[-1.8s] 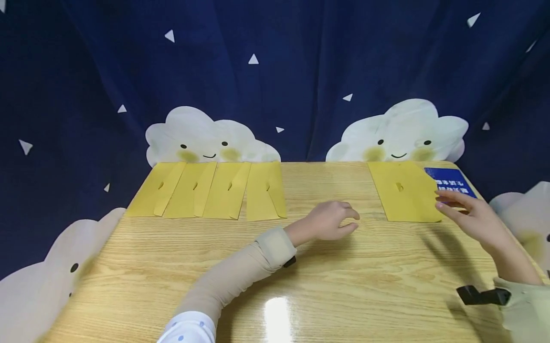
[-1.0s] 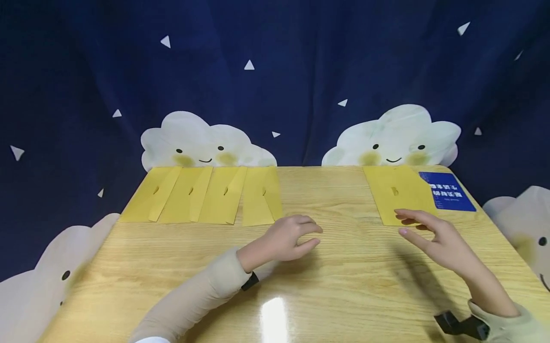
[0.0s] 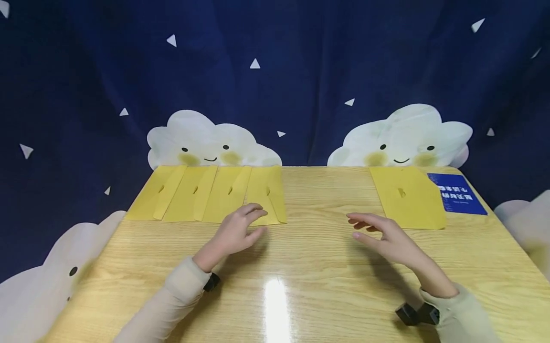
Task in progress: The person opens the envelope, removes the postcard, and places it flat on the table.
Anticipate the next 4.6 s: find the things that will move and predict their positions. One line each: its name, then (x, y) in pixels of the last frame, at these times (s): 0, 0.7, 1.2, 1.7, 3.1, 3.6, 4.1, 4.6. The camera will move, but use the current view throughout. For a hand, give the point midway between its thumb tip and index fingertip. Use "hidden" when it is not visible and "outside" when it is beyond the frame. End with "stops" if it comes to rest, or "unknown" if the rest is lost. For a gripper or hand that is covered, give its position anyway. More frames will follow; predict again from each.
yellow envelope: (266, 194) (266, 194) (266, 194) (265, 193) (275, 202) (278, 207) (283, 213) (290, 219)
left hand: (268, 220) (257, 203) (255, 201) (255, 206) (265, 215) unknown
right hand: (352, 224) (314, 206) (292, 203) (284, 204) (294, 218) (298, 223) (303, 228) (310, 236)

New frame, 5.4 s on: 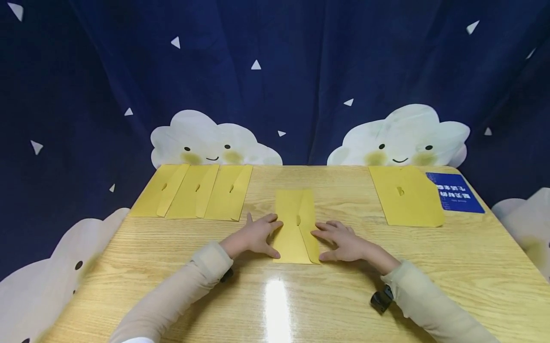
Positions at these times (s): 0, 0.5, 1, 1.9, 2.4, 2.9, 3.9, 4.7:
yellow envelope: (296, 225) (301, 232) (306, 239) (308, 242) (308, 242) (308, 242) (303, 240) (302, 240)

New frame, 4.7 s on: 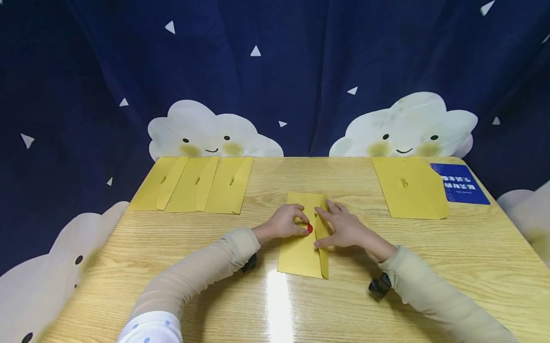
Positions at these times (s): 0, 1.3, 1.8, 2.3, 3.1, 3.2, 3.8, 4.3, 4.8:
red postcard with white lettering: (309, 230) (309, 230) (309, 230) (309, 230) (322, 232) (322, 233) (324, 234) stops
left hand: (311, 228) (311, 229) (313, 230) (311, 224) (313, 216) stops
right hand: (317, 225) (340, 230) (336, 234) (336, 234) (329, 237) (328, 239) (331, 237) stops

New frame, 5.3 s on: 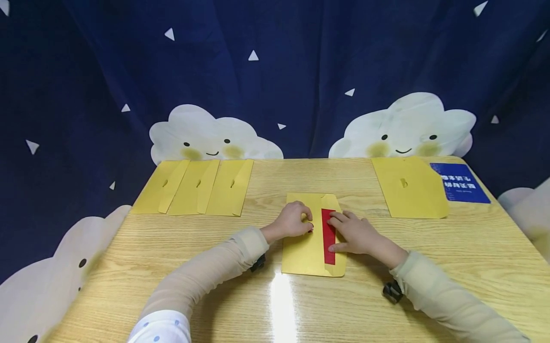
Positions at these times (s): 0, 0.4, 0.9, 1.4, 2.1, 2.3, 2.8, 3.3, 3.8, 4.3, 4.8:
red postcard with white lettering: (327, 236) (328, 236) (329, 236) (333, 238) (337, 238) (338, 237) (340, 235) (348, 231) (352, 227) (363, 227) (372, 228)
right hand: (330, 236) (330, 236) (333, 234) (341, 235) (348, 234) (347, 234) (352, 231) (360, 224) (369, 221) (380, 221) (388, 224)

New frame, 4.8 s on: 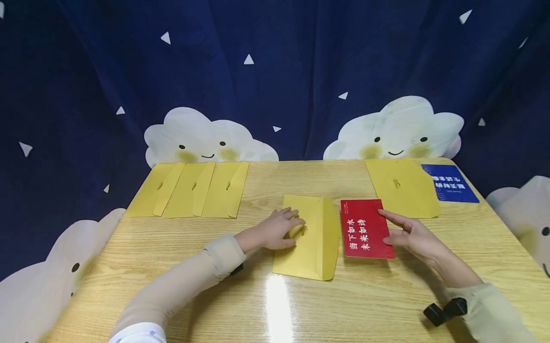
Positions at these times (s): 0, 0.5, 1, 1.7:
yellow envelope: (301, 235) (301, 236) (303, 236) (317, 245)
red postcard with white lettering: (366, 228) (376, 229) (384, 234) (397, 238)
left hand: (303, 232) (290, 251) (290, 261) (304, 271)
right hand: (382, 224) (390, 228) (399, 233) (414, 237)

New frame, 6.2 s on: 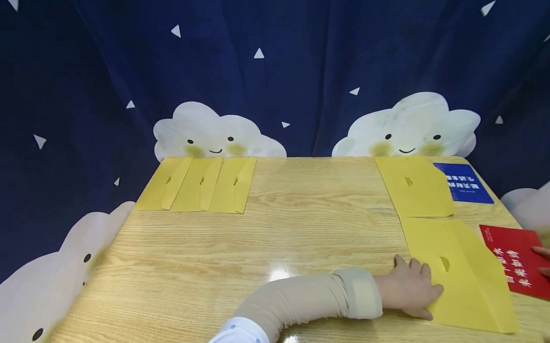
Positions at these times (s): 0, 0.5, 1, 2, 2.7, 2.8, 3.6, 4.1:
left hand: (440, 305) (442, 305) (441, 288) (377, 264) (342, 255) (337, 254) (306, 236) (280, 209)

